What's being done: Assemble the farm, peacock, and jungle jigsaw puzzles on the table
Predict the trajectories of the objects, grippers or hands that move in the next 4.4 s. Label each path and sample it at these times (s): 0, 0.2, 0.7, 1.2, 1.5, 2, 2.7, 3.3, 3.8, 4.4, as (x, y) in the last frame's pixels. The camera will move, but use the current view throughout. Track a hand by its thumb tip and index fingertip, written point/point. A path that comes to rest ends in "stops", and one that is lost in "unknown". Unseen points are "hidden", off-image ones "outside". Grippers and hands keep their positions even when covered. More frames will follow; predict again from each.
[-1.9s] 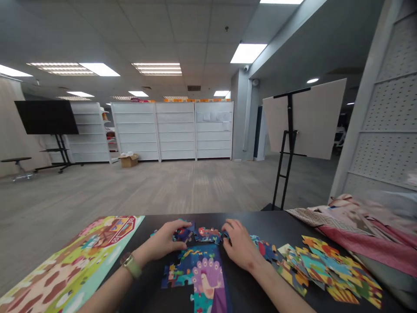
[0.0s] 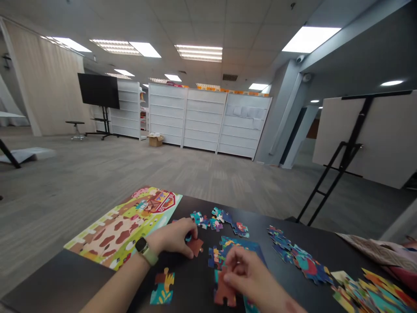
brown puzzle piece with teal edge: (195, 247) (194, 245) (187, 239) (186, 240) (187, 240) (187, 238) (188, 239) stops
reddish-brown puzzle piece: (225, 290) (207, 303) stops
blue puzzle piece with orange marks: hidden hidden hidden hidden hidden hidden (307, 264) (316, 264) (319, 245) (296, 248)
blue and red puzzle piece: (309, 265) (309, 265) (309, 265) (309, 265) (309, 265) (310, 268) (302, 296) stops
left hand: (191, 260)/(195, 241) (191, 259)/(195, 238) (183, 248)/(187, 234) (181, 248)/(186, 234) (181, 248)/(186, 234) (180, 247)/(187, 234) (181, 248)/(188, 234) (182, 248)/(188, 234) (182, 248)/(188, 233) (198, 228)/(201, 220)
right hand: (227, 276)/(228, 269) (212, 292)/(211, 287) (249, 235)/(243, 223) (280, 237)/(275, 230) (286, 236)/(284, 235) (296, 251)/(289, 243) (326, 285)/(312, 266) (328, 289)/(308, 256) (321, 257)/(317, 250) (299, 253)/(295, 251)

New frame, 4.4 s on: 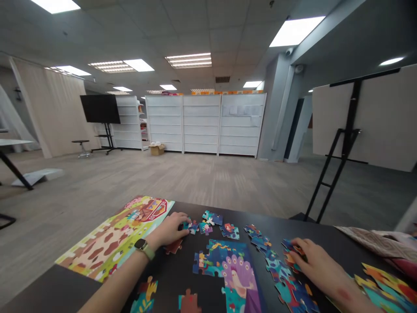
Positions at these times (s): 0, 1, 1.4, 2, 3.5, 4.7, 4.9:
brown puzzle piece with teal edge: (173, 247) (173, 247) (173, 247) (173, 247) (173, 247) (178, 247) (177, 256)
blue puzzle piece with teal patch: (194, 228) (214, 287) (202, 283) (202, 290) stops
left hand: (187, 233)/(191, 224) (210, 298)/(219, 283) (197, 295)/(207, 281) (196, 300)/(206, 290) (174, 291)/(188, 295) (176, 257)/(179, 239) (169, 263)/(185, 240)

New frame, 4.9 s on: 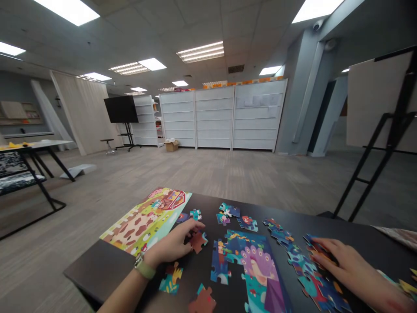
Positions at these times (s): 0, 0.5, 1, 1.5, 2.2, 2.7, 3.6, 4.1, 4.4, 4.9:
dark purple puzzle piece: (182, 218) (182, 218) (182, 218) (182, 218) (182, 218) (181, 221) (181, 227) stops
brown puzzle piece with teal edge: (198, 242) (201, 254) (202, 266) (203, 264) (175, 243) stops
teal and purple flower puzzle piece: (223, 219) (223, 219) (223, 219) (223, 219) (223, 219) (223, 219) (225, 221) (212, 234) (208, 233) (201, 235)
left hand: (191, 248)/(205, 229) (197, 269)/(208, 247) (199, 281)/(209, 273) (203, 283)/(211, 262) (178, 234)/(185, 227) (185, 225)/(187, 219) (217, 229)/(227, 225) (207, 240)/(212, 231) (208, 242)/(211, 227) (198, 245)/(200, 235)

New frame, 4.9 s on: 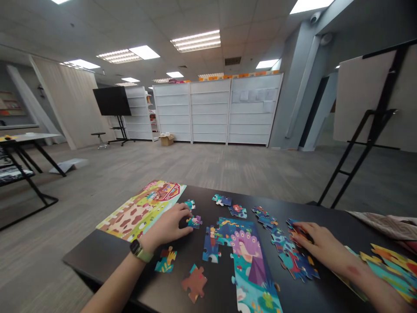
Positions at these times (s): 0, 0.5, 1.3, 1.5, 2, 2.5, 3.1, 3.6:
reddish-brown puzzle piece: (195, 283) (192, 281) (183, 257) (183, 257) (183, 257) (183, 257) (172, 246) (155, 244)
teal puzzle piece with yellow leaves: (166, 260) (166, 260) (166, 260) (166, 260) (167, 256) (190, 232) (185, 274) (171, 276)
teal and purple flower puzzle piece: (194, 222) (194, 221) (194, 221) (194, 221) (194, 221) (194, 221) (194, 221) (191, 234)
left hand: (192, 230)/(194, 221) (189, 299)/(200, 278) (162, 245)/(172, 229) (161, 247)/(171, 230) (167, 258)/(174, 243) (186, 226)/(193, 222) (183, 260)/(191, 262) (174, 263)/(181, 266)
right hand: (294, 233)/(292, 226) (295, 233)/(292, 226) (294, 233)/(292, 226) (294, 233)/(292, 226) (294, 233)/(292, 226) (294, 233)/(292, 226) (235, 217)/(227, 217) (200, 244)/(194, 236)

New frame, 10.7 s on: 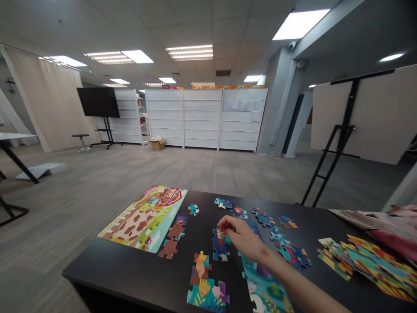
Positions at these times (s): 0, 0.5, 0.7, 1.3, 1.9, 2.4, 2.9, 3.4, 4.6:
turquoise and white puzzle piece: (194, 210) (194, 210) (194, 210) (194, 210) (194, 210) (196, 211) (219, 267) (225, 268) (222, 272)
right hand: (228, 234)/(217, 233) (240, 249)/(230, 254) (243, 241)/(234, 246) (262, 231)/(256, 237) (256, 238)/(249, 242) (255, 236)/(248, 240) (257, 237)/(250, 241) (257, 238)/(251, 243) (256, 240)/(250, 246)

